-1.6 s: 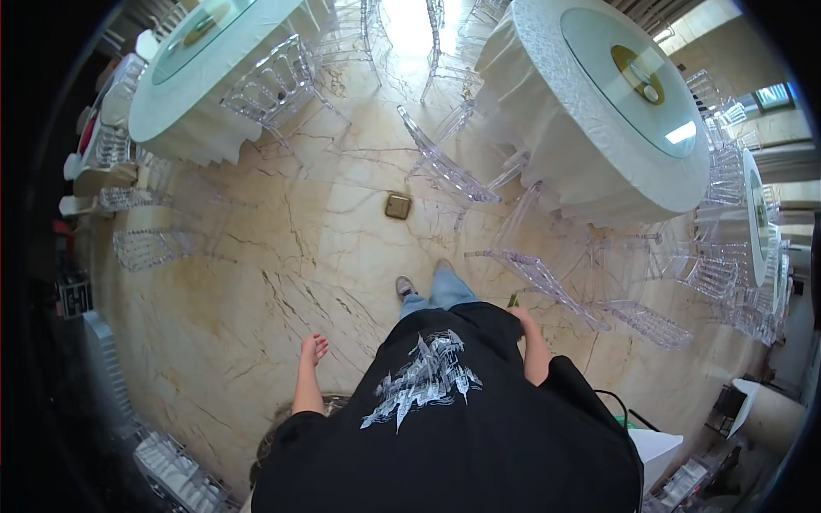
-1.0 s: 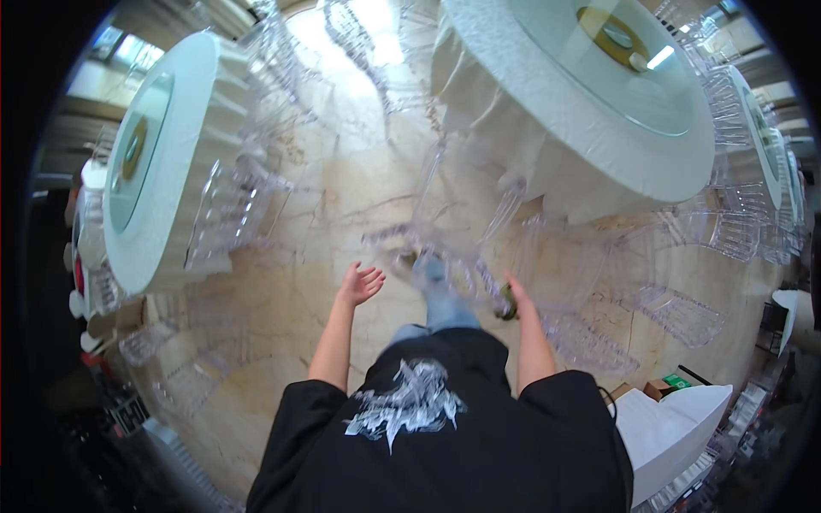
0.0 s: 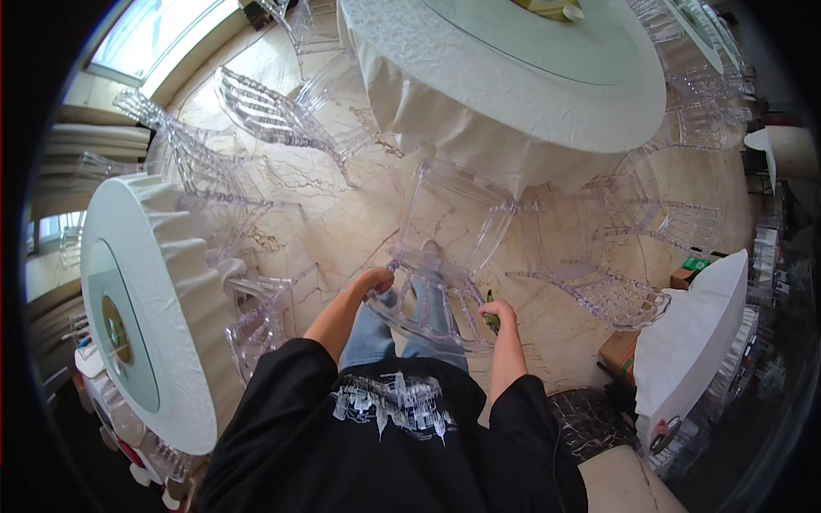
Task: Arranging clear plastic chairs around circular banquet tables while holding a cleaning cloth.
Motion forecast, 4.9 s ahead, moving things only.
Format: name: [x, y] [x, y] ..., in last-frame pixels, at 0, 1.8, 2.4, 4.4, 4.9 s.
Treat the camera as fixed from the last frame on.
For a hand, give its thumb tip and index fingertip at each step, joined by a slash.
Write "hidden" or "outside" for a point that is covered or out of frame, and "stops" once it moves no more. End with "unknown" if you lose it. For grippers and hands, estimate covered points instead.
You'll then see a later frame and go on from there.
green cleaning cloth: [491, 315] [504, 313] [430, 268] [390, 125] [429, 98]
clear plastic chair: [443, 263] [429, 213] stops
clear plastic chair: [293, 113] [293, 113] [293, 113] [305, 127] [310, 107]
left hand: [391, 283]/[385, 287] [300, 307]/[304, 304] [263, 298]/[273, 299] [253, 119]/[253, 120] [254, 106]/[257, 106]
right hand: [479, 318]/[485, 320] [497, 302]/[507, 302] [412, 253]/[423, 258] [387, 111]/[396, 113] [420, 86]/[430, 88]

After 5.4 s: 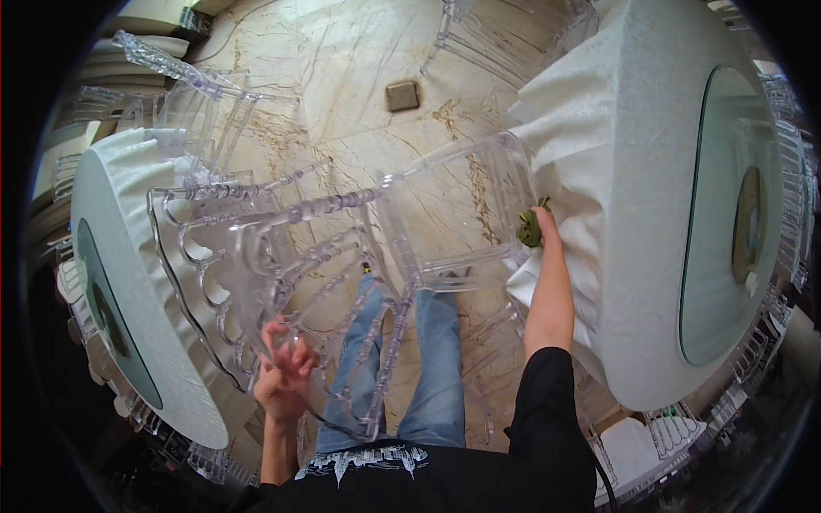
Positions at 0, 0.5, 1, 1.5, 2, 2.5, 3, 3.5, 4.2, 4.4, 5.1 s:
green cleaning cloth: [531, 226] [499, 241] [486, 322] [497, 381] [494, 395] [507, 391] [500, 109] [538, 99] [501, 83] [449, 90] [498, 329]
clear plastic chair: [385, 250] [364, 258] [353, 264] [352, 252] [367, 245] [351, 240] [364, 229] stops
clear plastic chair: [481, 36] [481, 36] [481, 36] [481, 36] [481, 36] [481, 36] [481, 36] outside outside outside outside
left hand: [284, 381]/[281, 328] [246, 356]/[245, 319] [250, 324]/[248, 305] [264, 300]/[265, 281] [273, 290]/[270, 265] [272, 303]/[235, 274] outside outside outside unknown
right hand: [530, 207]/[524, 213] [502, 225]/[500, 228] [488, 307]/[495, 305] [499, 370]/[505, 367] [481, 396]/[484, 395] [496, 393]/[500, 393] [516, 94]/[538, 90] [546, 85]/[557, 103] [508, 67]/[527, 74] [493, 78]/[503, 83] [490, 307]/[497, 304]

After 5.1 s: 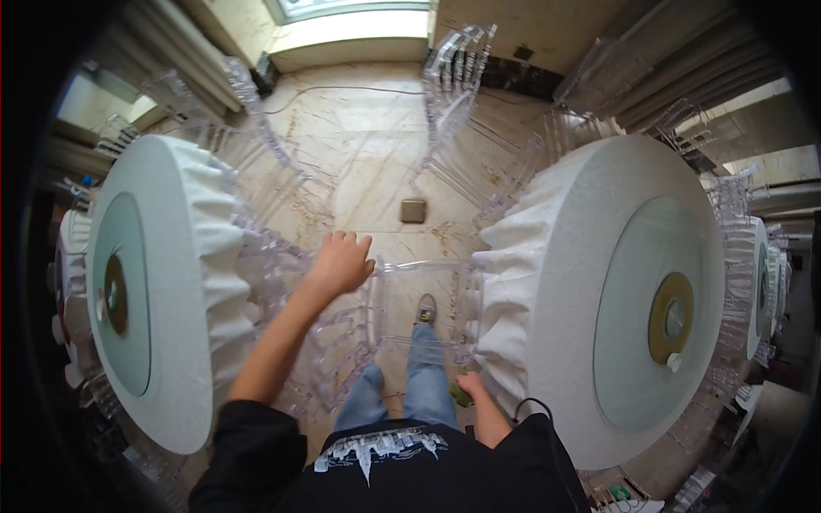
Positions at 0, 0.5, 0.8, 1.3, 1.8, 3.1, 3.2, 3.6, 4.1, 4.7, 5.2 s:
green cleaning cloth: [460, 392] [466, 410] [463, 392] [345, 283] [314, 243] [338, 257] [354, 283] [428, 383] [351, 351] [356, 361] [352, 359]
clear plastic chair: [276, 276] [276, 276] [276, 276] [276, 276] [281, 312] [263, 333] [275, 329] [269, 346] [269, 346] [295, 313] [301, 299]
left hand: [374, 265]/[374, 244] [276, 448]/[273, 437] [262, 462]/[255, 452] [296, 437]/[302, 424] [313, 344]/[325, 348] [329, 350]/[336, 360] [328, 351]/[339, 360] [327, 420]/[332, 422] [310, 367]/[329, 368] [331, 338]/[328, 338] [324, 339]/[323, 338]
right hand: [457, 375]/[462, 375] [471, 404]/[472, 405] [455, 379]/[463, 381] [318, 258]/[334, 260] [292, 234]/[308, 238] [308, 243]/[337, 234] [322, 264]/[347, 261] [412, 360]/[420, 369] [317, 340]/[340, 339] [326, 342]/[346, 328] [322, 340]/[342, 330]

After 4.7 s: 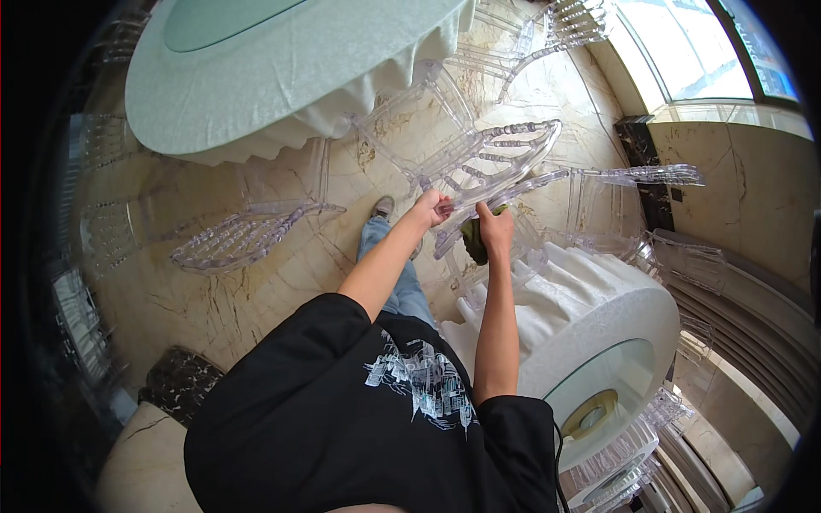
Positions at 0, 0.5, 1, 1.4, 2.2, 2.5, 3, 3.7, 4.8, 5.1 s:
green cleaning cloth: [476, 239] [475, 234] [473, 236] [481, 300] [307, 222] [304, 241] [320, 252] [309, 290] [261, 368] [236, 368]
clear plastic chair: [468, 156] [462, 148] [452, 157] stops
clear plastic chair: [257, 221] [257, 221] [257, 221] [257, 221] [255, 225] [251, 224] [260, 232] [261, 268] [271, 259] [271, 259]
left hand: [444, 196]/[445, 194] [440, 191]/[441, 190] [403, 212]/[406, 223] [249, 324]/[250, 325] [225, 244]/[226, 245] [226, 244]/[227, 247] [222, 259]/[221, 257] [232, 295]/[233, 295] [219, 252]/[220, 254] [177, 245]/[177, 248]
right hand: [480, 204]/[492, 210] [480, 200]/[488, 208] [481, 200]/[483, 206] [473, 269]/[472, 283] [299, 217]/[307, 225] [294, 239]/[297, 245] [305, 247]/[321, 249] [299, 287]/[310, 291] [275, 369]/[274, 362] [247, 372]/[249, 368]

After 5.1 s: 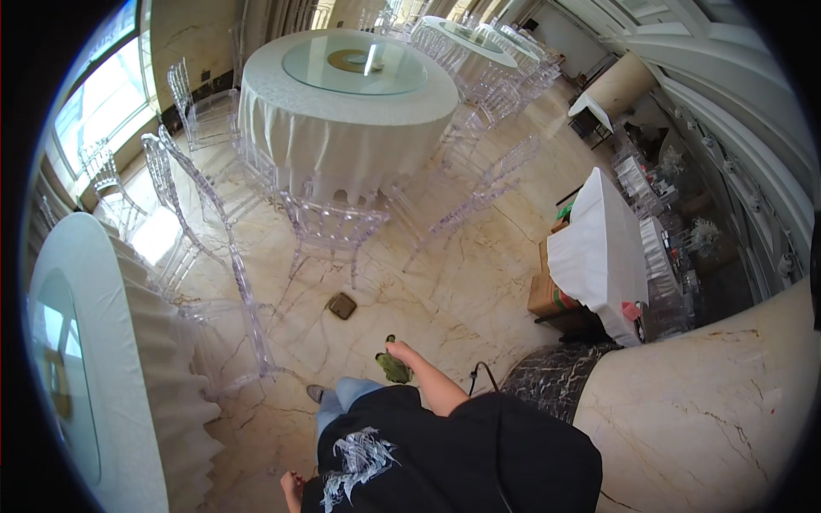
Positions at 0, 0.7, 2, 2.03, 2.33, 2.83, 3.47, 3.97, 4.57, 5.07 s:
green cleaning cloth: [393, 366] [420, 428] outside outside outside [318, 496] [312, 481] [382, 466] outside outside
clear plastic chair: outside outside outside outside outside outside [287, 512] [282, 505] stops
left hand: [291, 477]/[296, 477] outside outside outside outside outside outside outside outside outside
right hand: [384, 345]/[388, 351] [405, 421]/[411, 417] outside outside outside [304, 493]/[307, 496] [296, 472]/[302, 481] [360, 464]/[364, 464] outside outside

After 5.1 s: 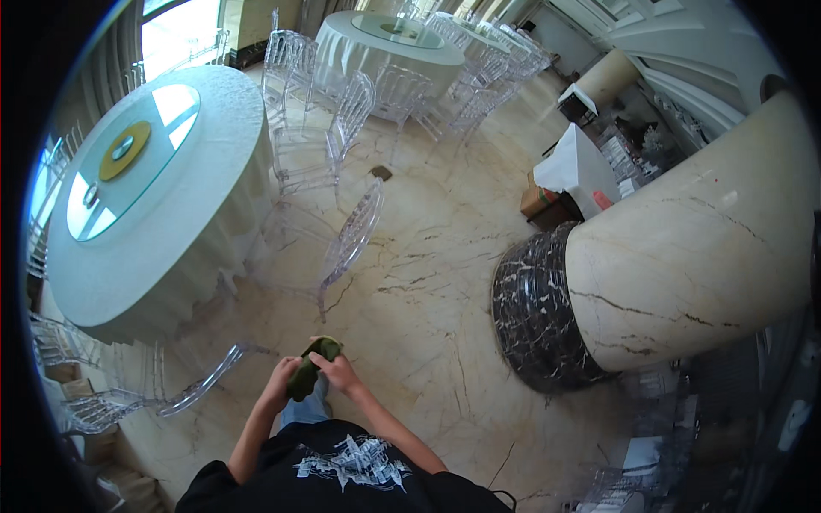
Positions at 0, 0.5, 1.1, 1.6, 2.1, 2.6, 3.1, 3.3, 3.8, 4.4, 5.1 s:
green cleaning cloth: [312, 367] [255, 368] [257, 334] [258, 361] [296, 410] [308, 430] [289, 407] [286, 405] [296, 403] [313, 423] hidden
clear plastic chair: [205, 366] [202, 370] [228, 373] [227, 378] [252, 414] [263, 432] [247, 414] [244, 411] [253, 410] [250, 406] [222, 384]
left hand: [290, 357]/[304, 361] [167, 403]/[157, 396] [200, 406]/[198, 411] [202, 402]/[196, 407] [228, 454]/[222, 457] [238, 467]/[235, 469] [224, 448]/[219, 451] [224, 448]/[219, 450] [234, 448]/[229, 451] [214, 440]/[224, 438] [269, 510]/outside
right hand: [309, 356]/[308, 350] [252, 357]/[258, 354] [246, 338]/[261, 328] [251, 360]/[256, 361] [285, 406]/[288, 407] [297, 423]/[300, 425] [279, 400]/[283, 402] [277, 398]/[281, 400] [285, 395]/[287, 396] [314, 398]/[308, 405] [384, 487]/[383, 490]

